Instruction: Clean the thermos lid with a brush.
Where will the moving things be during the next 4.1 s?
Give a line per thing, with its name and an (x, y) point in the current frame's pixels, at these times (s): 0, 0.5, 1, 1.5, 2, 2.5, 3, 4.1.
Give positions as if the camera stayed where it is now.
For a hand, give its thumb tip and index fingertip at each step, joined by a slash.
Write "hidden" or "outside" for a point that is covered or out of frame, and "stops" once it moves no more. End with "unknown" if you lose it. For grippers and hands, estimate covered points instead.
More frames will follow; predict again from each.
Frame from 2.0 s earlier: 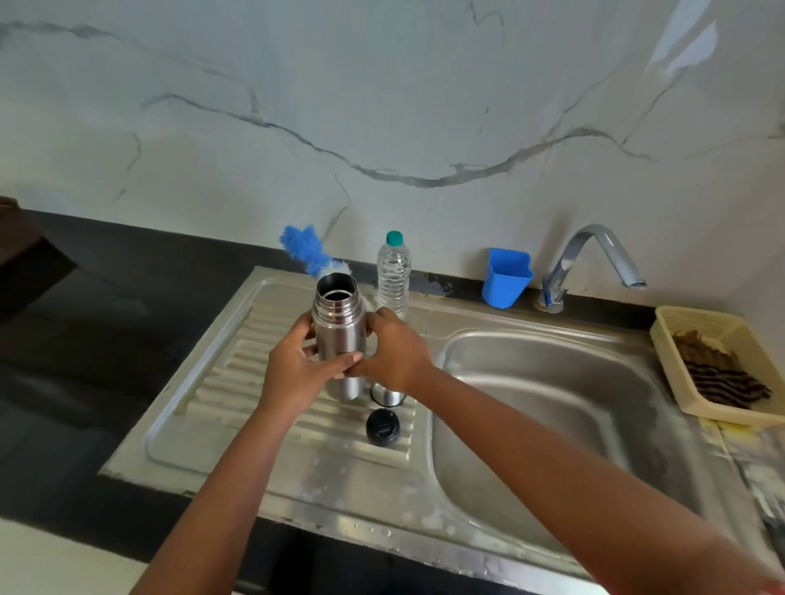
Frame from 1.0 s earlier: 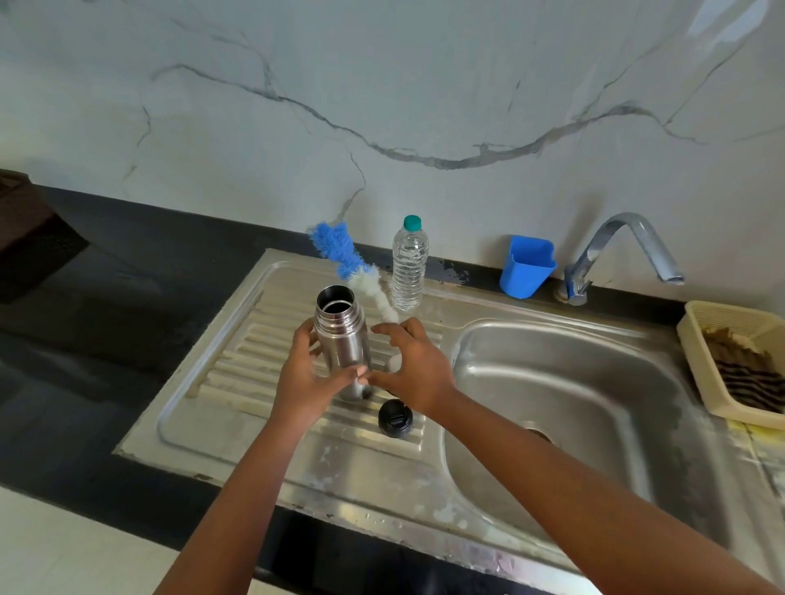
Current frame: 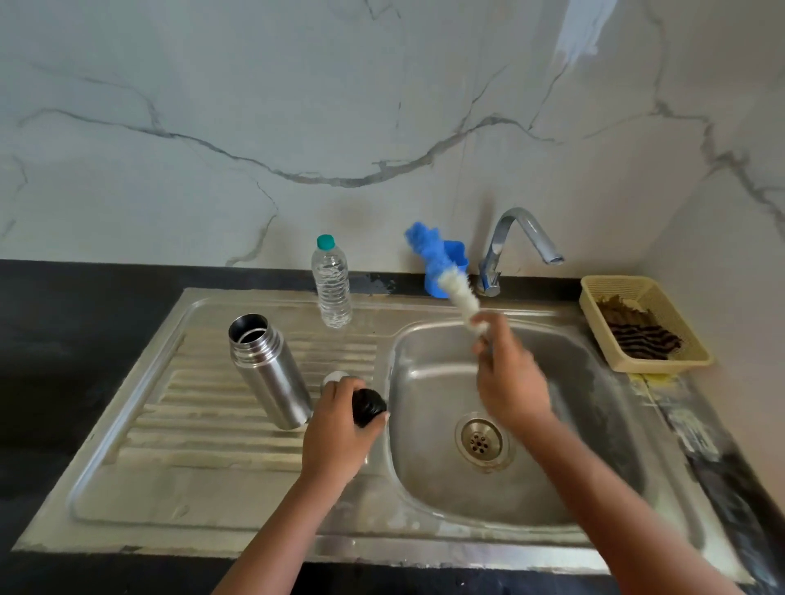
black thermos stopper: (368, 406) (412, 363) (405, 369) (411, 373) (419, 374) (418, 373) (420, 362) (429, 372)
blue and white bottle brush: (464, 297) (487, 213) (474, 224) (498, 236) (496, 276) (509, 325) (531, 392) (545, 411)
left hand: (386, 413)/(366, 389) (407, 352)/(400, 356) (399, 356)/(394, 369) (403, 363)/(403, 372) (410, 365)/(409, 369) (405, 363)/(411, 367) (404, 350)/(415, 358) (423, 353)/(439, 345)
right hand: (481, 346)/(473, 324) (522, 208)/(519, 211) (497, 210)/(495, 212) (530, 256)/(517, 236) (524, 329)/(512, 278) (544, 378)/(528, 335) (552, 435)/(545, 399) (577, 444)/(563, 406)

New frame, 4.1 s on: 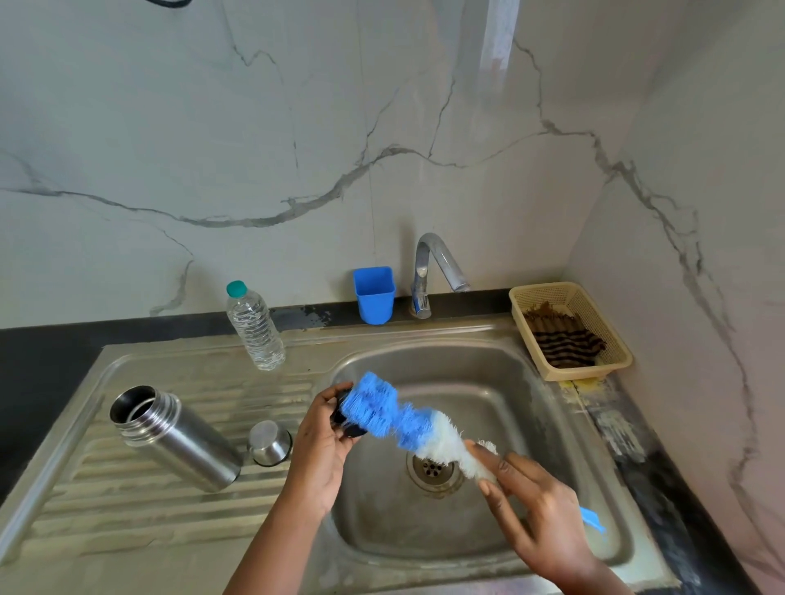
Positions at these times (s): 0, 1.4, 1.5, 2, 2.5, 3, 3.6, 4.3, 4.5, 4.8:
black thermos stopper: (345, 417) (347, 392) (353, 390) (354, 391) (369, 394) (370, 391) (370, 390) (344, 410) (365, 413) (378, 410)
blue and white bottle brush: (454, 448) (455, 453) (457, 453) (458, 457) (475, 452) (479, 454) (481, 456) (463, 454) (473, 444) (491, 436)
left hand: (337, 397)/(353, 388) (353, 389)/(343, 376) (353, 390)/(344, 376) (360, 391)/(354, 380) (363, 391)/(355, 377) (349, 389)/(360, 373) (354, 386)/(368, 378) (393, 434)/(358, 392) (395, 433)/(365, 389) (391, 433)/(373, 385)
right hand: (485, 480)/(471, 441) (480, 499)/(470, 458) (481, 502)/(472, 459) (488, 503)/(477, 462) (501, 501)/(493, 459) (508, 504)/(498, 462) (507, 504)/(497, 465) (492, 485)/(480, 452) (505, 478)/(493, 448) (524, 475)/(512, 441)

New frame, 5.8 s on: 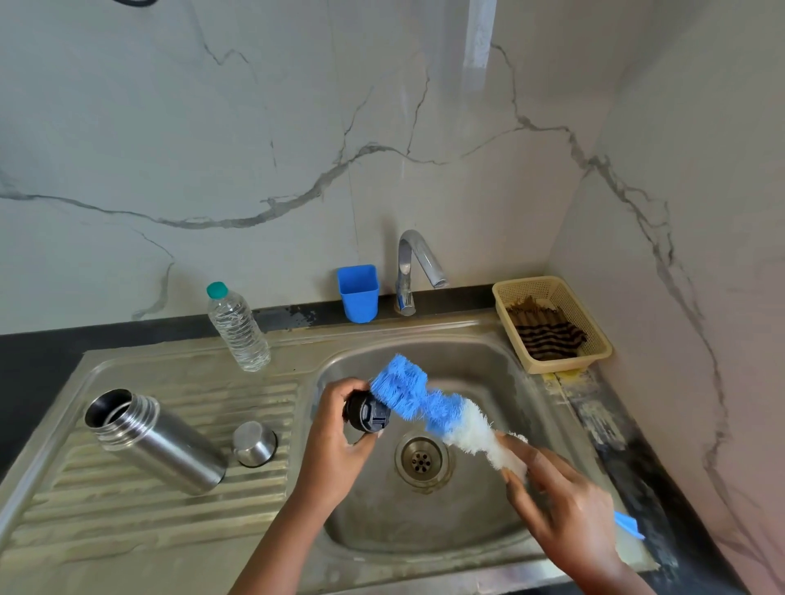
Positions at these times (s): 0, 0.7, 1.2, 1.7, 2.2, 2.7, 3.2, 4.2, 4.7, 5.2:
black thermos stopper: (367, 411) (361, 392) (364, 380) (365, 376) (368, 391) (370, 407) (365, 408) (359, 401) (361, 402) (366, 421)
blue and white bottle brush: (478, 433) (474, 434) (482, 443) (476, 451) (455, 454) (462, 445) (463, 453) (465, 455) (469, 457) (487, 444)
left hand: (381, 430)/(366, 381) (378, 414)/(360, 371) (381, 402)/(365, 365) (371, 398)/(368, 370) (367, 391)/(370, 374) (355, 395)/(362, 383) (375, 403)/(367, 384) (337, 389)/(351, 378) (338, 396)/(347, 379) (387, 428)/(372, 415)
right hand: (509, 473)/(500, 434) (500, 476)/(493, 434) (515, 482)/(506, 443) (507, 493)/(495, 450) (483, 501)/(472, 461) (488, 497)/(479, 457) (487, 505)/(476, 468) (491, 502)/(484, 461) (495, 511)/(487, 468) (507, 491)/(503, 463)

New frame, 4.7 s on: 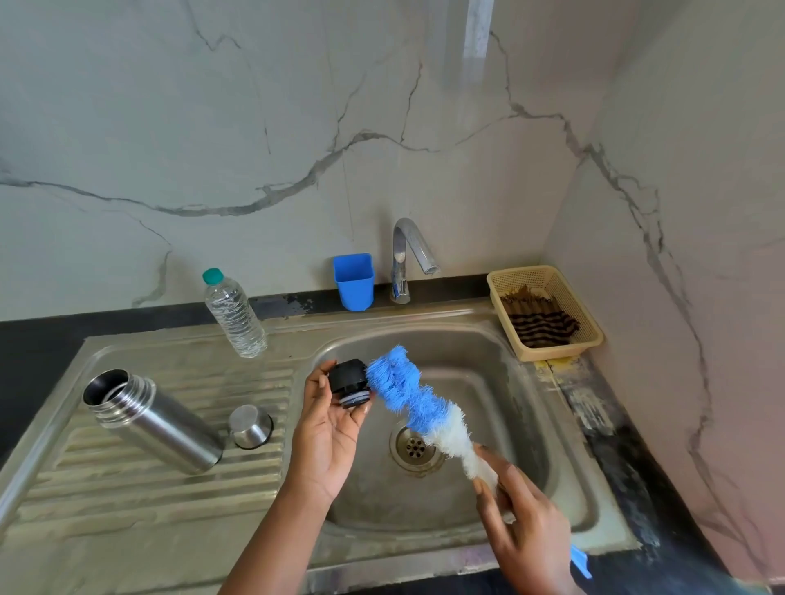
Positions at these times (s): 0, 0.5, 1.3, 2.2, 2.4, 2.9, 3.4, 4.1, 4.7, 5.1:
black thermos stopper: (350, 383) (357, 403) (231, 478) stops
steel cup-shaped thermos lid: (250, 426) (250, 426) (250, 426) (263, 422) (268, 404) (316, 377) (310, 384) (313, 391) (311, 390) (309, 385)
blue and white bottle brush: (455, 438) (475, 427) (414, 434) (410, 434) (409, 413) (365, 245) (362, 252) (384, 296) (400, 308) (399, 364)
left hand: (328, 379)/(338, 362) (378, 411)/(362, 398) (257, 479)/(219, 458) (256, 437)/(263, 401) (269, 414)/(264, 384) (316, 366)/(302, 367) (304, 376)/(297, 373) (306, 385)/(299, 380) (297, 386)/(297, 380) (295, 380)/(293, 381)
right hand: (478, 488)/(473, 448) (493, 472)/(489, 444) (436, 471)/(434, 449) (432, 469)/(431, 447) (427, 445)/(428, 421) (393, 247)/(389, 244) (383, 248)/(380, 247) (413, 347)/(397, 295) (417, 344)/(417, 306) (427, 382)/(429, 386)

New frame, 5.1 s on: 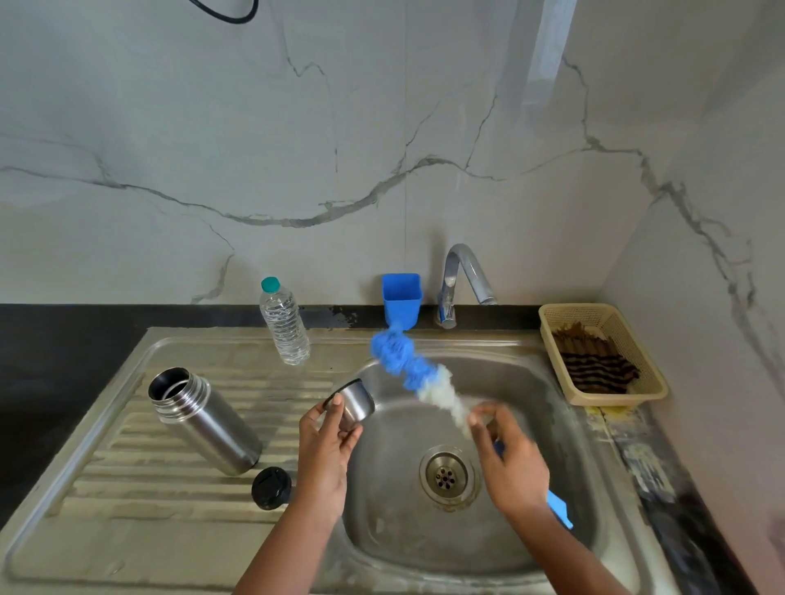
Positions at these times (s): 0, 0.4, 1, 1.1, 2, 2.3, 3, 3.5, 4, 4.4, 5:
steel cup-shaped thermos lid: (352, 404) (342, 390) (354, 394) (359, 395) (364, 394) (357, 389) (358, 392) (361, 393) (360, 409) (360, 401) (381, 421)
blue and white bottle brush: (445, 395) (436, 458) (447, 457) (453, 453) (454, 458) (447, 466) (460, 468) (468, 466) (463, 467) (458, 479) (476, 456)
left hand: (339, 398)/(336, 397) (340, 393)/(349, 399) (343, 391)/(350, 401) (342, 390)/(349, 399) (349, 379)/(356, 384) (340, 388)/(374, 389) (334, 390)/(372, 385) (337, 390)/(368, 401) (344, 394)/(377, 391) (349, 391)/(380, 387) (379, 377)/(396, 399)
right hand: (474, 418)/(474, 422) (465, 493)/(460, 468) (470, 496)/(466, 477) (472, 495)/(470, 474) (459, 516)/(472, 486) (459, 519)/(467, 484) (474, 521)/(478, 484) (488, 511)/(489, 478) (487, 515)/(487, 479) (473, 524)/(476, 487) (514, 486)/(498, 460)

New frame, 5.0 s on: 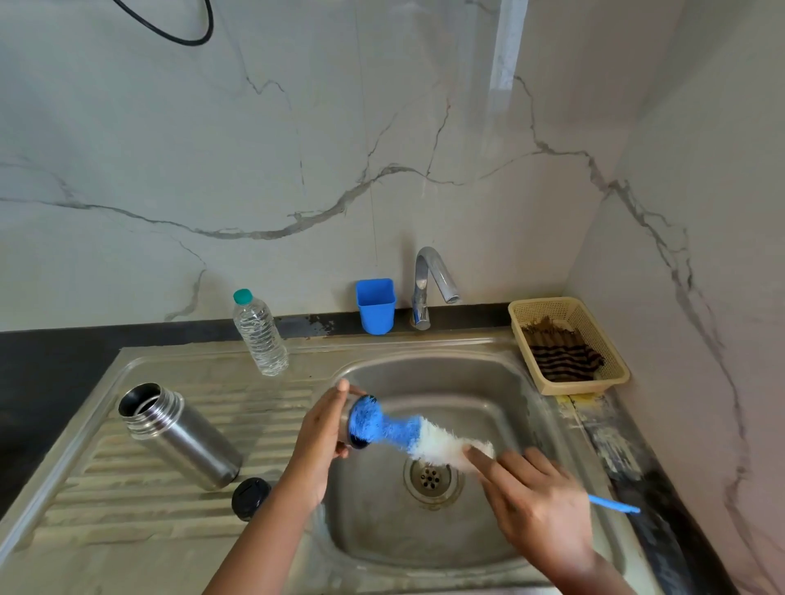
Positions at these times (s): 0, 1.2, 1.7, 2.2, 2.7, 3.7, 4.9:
steel cup-shaped thermos lid: (355, 421) (353, 395) (359, 425) (367, 421) (378, 418) (350, 415) (314, 425)
blue and white bottle brush: (448, 448) (428, 462) (443, 446) (442, 458) (443, 458) (442, 453) (389, 273)
left hand: (350, 378)/(370, 399) (352, 360)/(359, 372) (361, 382)/(365, 405) (372, 380)/(370, 403) (395, 391)/(382, 396) (355, 390)/(351, 393) (324, 416)/(314, 403)
right hand: (484, 473)/(468, 450) (458, 484)/(459, 486) (490, 476)/(463, 452) (491, 488)/(464, 462) (483, 504)/(462, 469) (473, 484)/(463, 460) (408, 256)/(389, 240)

